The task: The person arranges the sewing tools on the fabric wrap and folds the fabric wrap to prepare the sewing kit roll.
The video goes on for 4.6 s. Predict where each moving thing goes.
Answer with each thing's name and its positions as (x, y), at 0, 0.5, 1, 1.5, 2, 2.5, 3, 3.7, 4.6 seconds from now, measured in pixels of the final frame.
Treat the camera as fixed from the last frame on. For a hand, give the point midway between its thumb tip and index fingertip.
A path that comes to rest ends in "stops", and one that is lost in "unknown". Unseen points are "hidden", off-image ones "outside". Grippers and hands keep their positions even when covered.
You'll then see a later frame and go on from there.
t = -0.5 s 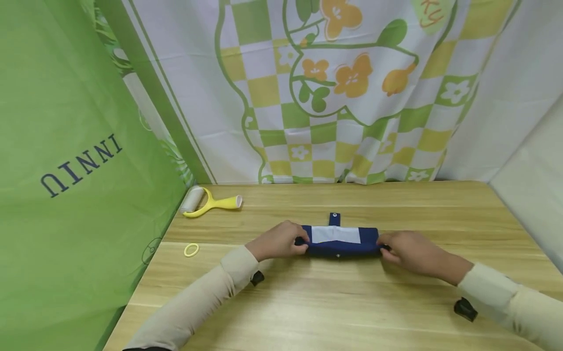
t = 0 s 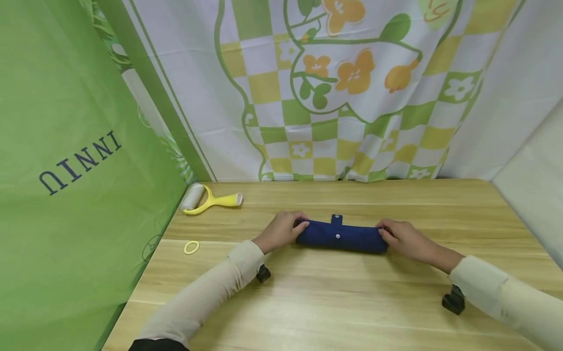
navy blue fabric wrap: (341, 237) (340, 237) (339, 238) (341, 243) (343, 243) (343, 244) (344, 246) (344, 249) (340, 250)
left hand: (313, 222) (311, 220) (311, 225) (319, 222) (336, 240) (336, 243) stops
right hand: (378, 230) (373, 227) (373, 231) (367, 224) (344, 222) (342, 224) (342, 228) (343, 234) (341, 238)

